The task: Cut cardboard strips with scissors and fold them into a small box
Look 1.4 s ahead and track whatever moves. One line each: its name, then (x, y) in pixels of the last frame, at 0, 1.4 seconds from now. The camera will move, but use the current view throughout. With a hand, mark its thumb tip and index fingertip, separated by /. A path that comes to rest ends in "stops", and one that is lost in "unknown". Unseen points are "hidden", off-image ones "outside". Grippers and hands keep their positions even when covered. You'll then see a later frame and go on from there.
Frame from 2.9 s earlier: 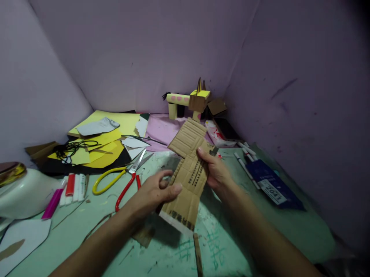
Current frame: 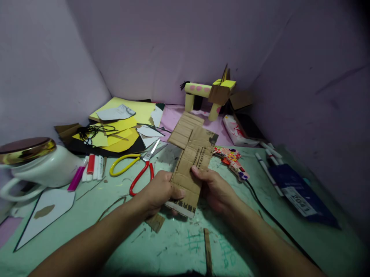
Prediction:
brown printed cardboard piece: (191, 163) (213, 148)
left hand: (189, 196)/(191, 190) (131, 179)/(136, 165)
right hand: (190, 168)/(186, 166) (210, 156)/(209, 150)

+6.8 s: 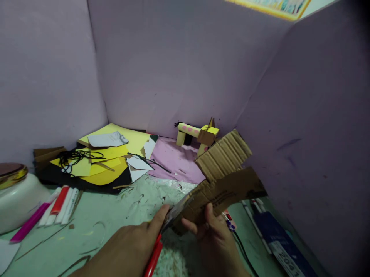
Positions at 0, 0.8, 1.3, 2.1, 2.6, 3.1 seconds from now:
brown printed cardboard piece: (217, 189) (216, 188) (214, 188) (210, 192) (208, 191) (200, 191)
right hand: (207, 203)/(202, 191) (205, 204)/(201, 193) (202, 205)/(195, 194) (194, 210)/(185, 204) (194, 210)/(184, 205) (191, 208)/(183, 202)

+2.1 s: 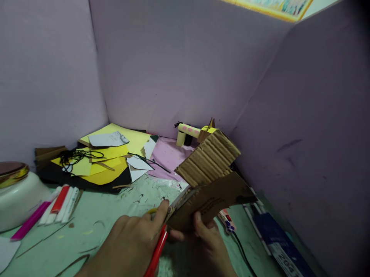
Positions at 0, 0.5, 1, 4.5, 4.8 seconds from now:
brown printed cardboard piece: (209, 192) (207, 191) (199, 191) (216, 194) (215, 195)
red and yellow handled scissors: (164, 225) (165, 222) hidden (148, 212) (163, 216)
left hand: (146, 233)/(167, 204) (147, 237)/(168, 219) unknown
right hand: (194, 210)/(185, 204) (193, 210)/(183, 205) (190, 208)/(182, 201) (227, 202)/(226, 185) (230, 200)/(220, 187)

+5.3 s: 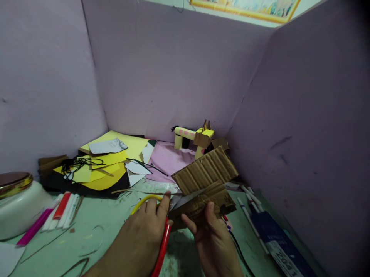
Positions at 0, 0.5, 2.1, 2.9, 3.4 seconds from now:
left hand: (163, 217)/(169, 196) (163, 214)/(170, 204) (157, 219)/(168, 213) (160, 221)/(170, 209) (171, 213)/(169, 218)
right hand: (208, 201)/(202, 192) (208, 201)/(203, 190) (205, 199)/(196, 190) (203, 198)/(194, 189) (199, 199)/(185, 193)

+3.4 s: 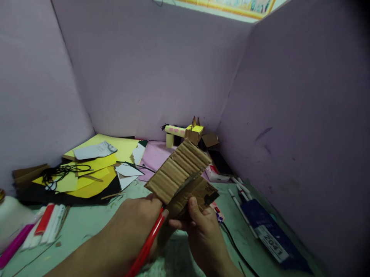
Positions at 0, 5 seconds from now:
brown printed cardboard piece: (186, 192) (166, 218)
right hand: (189, 196)/(176, 191) (173, 205)/(162, 202)

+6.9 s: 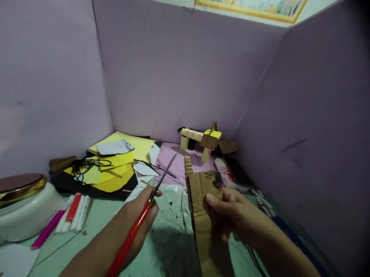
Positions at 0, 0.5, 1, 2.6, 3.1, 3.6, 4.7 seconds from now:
brown printed cardboard piece: (208, 223) (239, 234) (225, 253) (223, 245) (218, 225) (191, 236) (193, 242)
red and yellow handled scissors: (149, 203) (152, 219) (155, 237) hidden (147, 199) (167, 213) (172, 217)
right hand: (202, 197)/(202, 207) (225, 208)/(230, 215) (216, 240)/(222, 242) (215, 236)/(221, 239) (224, 186)/(217, 184) (199, 202)/(189, 202) (197, 209)/(188, 216)

